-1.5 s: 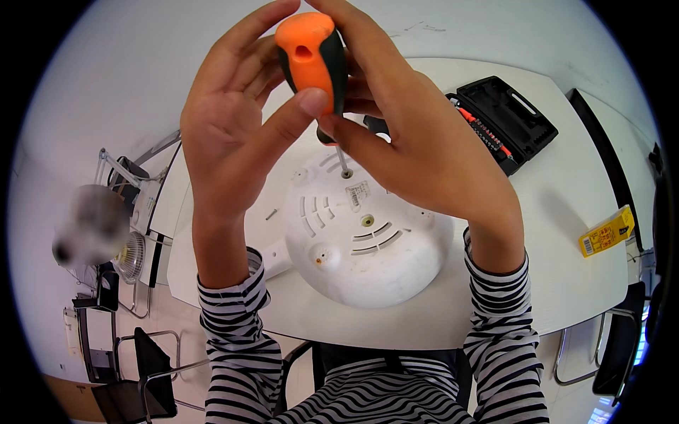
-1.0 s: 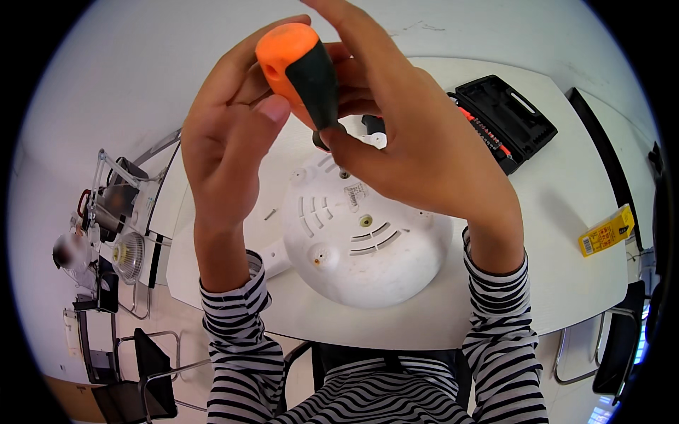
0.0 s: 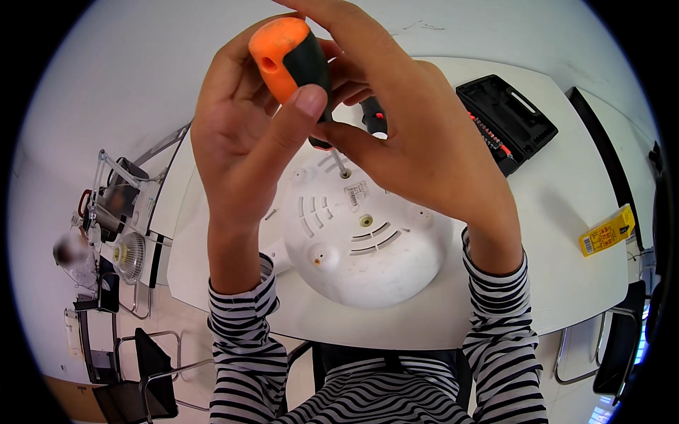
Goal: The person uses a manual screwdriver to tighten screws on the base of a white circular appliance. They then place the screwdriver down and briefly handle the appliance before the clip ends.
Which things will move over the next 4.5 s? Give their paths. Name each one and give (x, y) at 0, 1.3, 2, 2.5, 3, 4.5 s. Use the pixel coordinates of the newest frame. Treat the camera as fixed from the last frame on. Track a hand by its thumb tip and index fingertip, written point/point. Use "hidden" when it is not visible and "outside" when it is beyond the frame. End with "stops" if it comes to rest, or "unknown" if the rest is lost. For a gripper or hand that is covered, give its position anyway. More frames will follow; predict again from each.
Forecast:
orange and black manual screwdriver: (303, 90) (312, 85) (323, 89) (313, 85) (311, 87) (301, 89)
left hand: (312, 93)/(291, 24) (312, 88)/(289, 30) (285, 86)/(262, 24) (269, 72)/(259, 26) (324, 81)/(278, 23) (305, 91)/(268, 27)

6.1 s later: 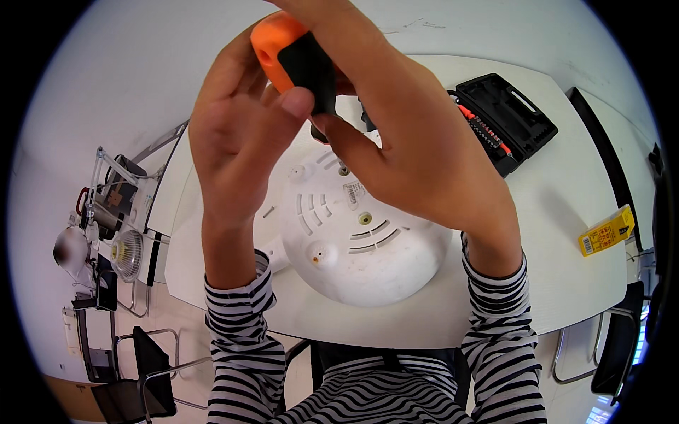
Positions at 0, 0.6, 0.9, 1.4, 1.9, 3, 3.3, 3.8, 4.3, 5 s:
orange and black manual screwdriver: (308, 83) (316, 82) (313, 84) (318, 79) (322, 80) (332, 75) (340, 72) (318, 75) (306, 84) (318, 87)
left hand: (299, 100)/(287, 22) (284, 80)/(258, 16) (279, 85)/(259, 25) (272, 73)/(231, 20) (290, 111)/(285, 76) (275, 127)/(294, 105) (364, 32)/outside (324, 33)/outside (289, 75)/(267, 13) (310, 91)/(281, 28)
right hand: (317, 109)/outside (331, 107)/outside (331, 108)/outside (323, 108)/outside (325, 105)/outside (335, 102)/outside (338, 100)/outside (327, 86)/outside (333, 115)/outside (324, 107)/outside

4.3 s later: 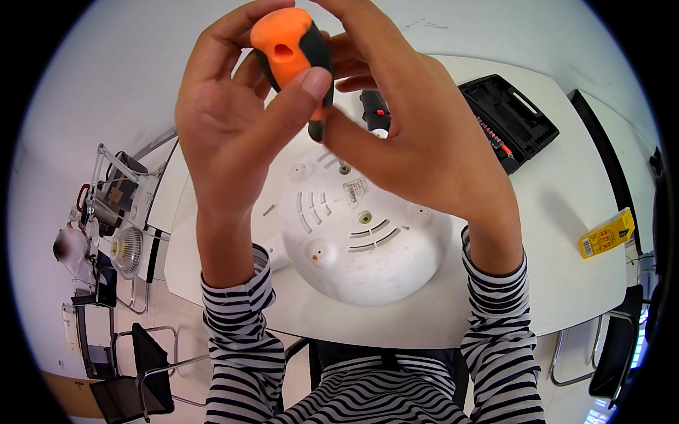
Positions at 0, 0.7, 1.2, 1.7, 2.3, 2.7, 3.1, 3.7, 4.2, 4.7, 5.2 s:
orange and black manual screwdriver: (306, 83) (318, 86) (316, 84) (310, 88) (327, 79) (335, 66) (347, 56) (434, 31) (433, 31) (377, 69) (357, 83)
small metal screw: hidden hidden hidden hidden (344, 169) (342, 165) (332, 157) (342, 159) (335, 154) (259, 214) hidden
small metal screw: (268, 210) (268, 210) (268, 210) (268, 210) (268, 210) (268, 210) (268, 210) (268, 210) (268, 210) (268, 210) (240, 222)
left hand: (289, 74)/(268, 12) (310, 90)/(281, 26) (292, 94)/(266, 25) (286, 99)/(260, 28) (297, 95)/(253, 13) (309, 132)/(288, 54) (336, 165)/(338, 153) (339, 167)/(343, 158) (333, 162)/(336, 154) (258, 214)/(261, 209) (274, 211)/(278, 206)
right hand: (332, 114)/outside (324, 106)/outside (324, 109)/outside (323, 114)/outside (328, 112)/outside (325, 111)/outside (323, 112)/outside (412, 51)/outside (418, 37)/outside (347, 73)/outside (327, 99)/outside

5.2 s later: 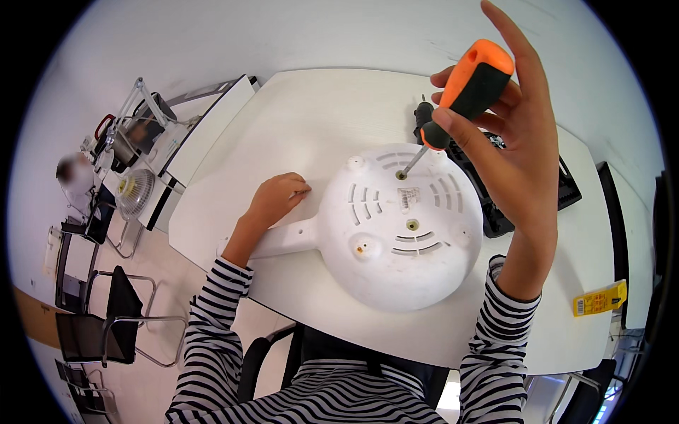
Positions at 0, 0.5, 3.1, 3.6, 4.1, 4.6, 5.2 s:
orange and black manual screwdriver: (458, 104) (482, 97) hidden (506, 243) (527, 258) (544, 264) (543, 259)
open black tool case: (507, 182) (507, 182) (507, 182) (515, 174) (517, 171) (522, 174) (525, 173)
left hand: (303, 193)/(308, 190) (306, 185)/(305, 184) (362, 326)/(368, 316) (339, 330)/(340, 313) (344, 330)/(348, 314) unknown
right hand: (431, 108)/(488, 11) (456, 100)/outside unknown

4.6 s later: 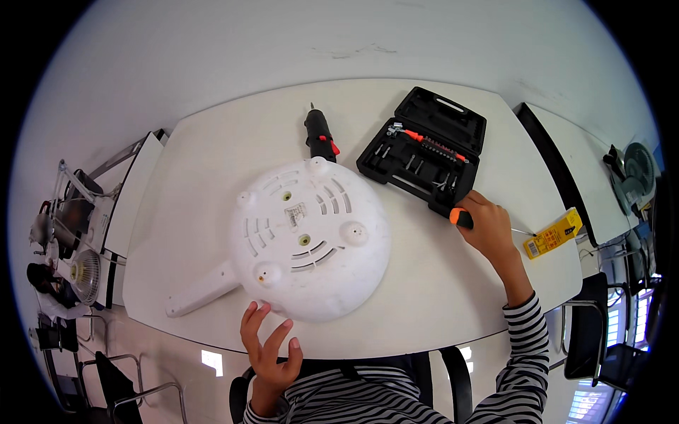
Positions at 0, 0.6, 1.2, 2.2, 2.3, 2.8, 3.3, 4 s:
orange and black manual screwdriver: (477, 223) (473, 220) (467, 181) (348, 133) (355, 134) (322, 135) (360, 104) (383, 161)
open black tool case: (426, 147) (426, 146) (438, 135) (440, 128) stops
black and red electric screwdriver: (319, 136) (319, 136) (319, 136) (325, 130) (331, 128) (299, 140) (239, 154) (164, 189)
right hand: (460, 220)/(463, 212) (456, 215)/(457, 195) (448, 177)/(446, 176) (342, 152)/(338, 117) (346, 151)/(345, 116) (308, 149)/(309, 141) (338, 116)/(331, 102) (351, 177)/(343, 153)

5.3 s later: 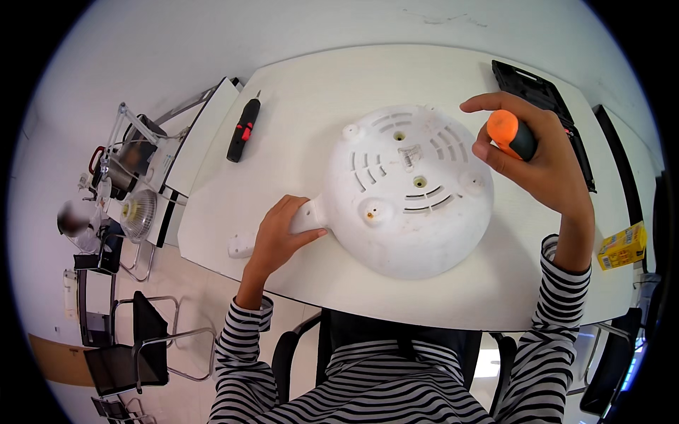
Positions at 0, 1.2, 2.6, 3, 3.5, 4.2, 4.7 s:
orange and black manual screwdriver: (516, 141) (515, 132) (498, 164) (493, 165) (490, 167) (502, 116) (532, 146)
left hand: (325, 233)/(309, 205) (328, 229)/(313, 202) (329, 222)/(320, 169) (387, 213)/(386, 197) (421, 255)/(415, 207) (361, 261)/(339, 172) (378, 257)/(371, 171)
right hand: (477, 149)/(475, 118) (484, 135)/(483, 109) (478, 184)/(479, 162) (473, 185)/(478, 161) (474, 187)/(475, 162) (489, 130)/(500, 119) (512, 130)/(513, 114)

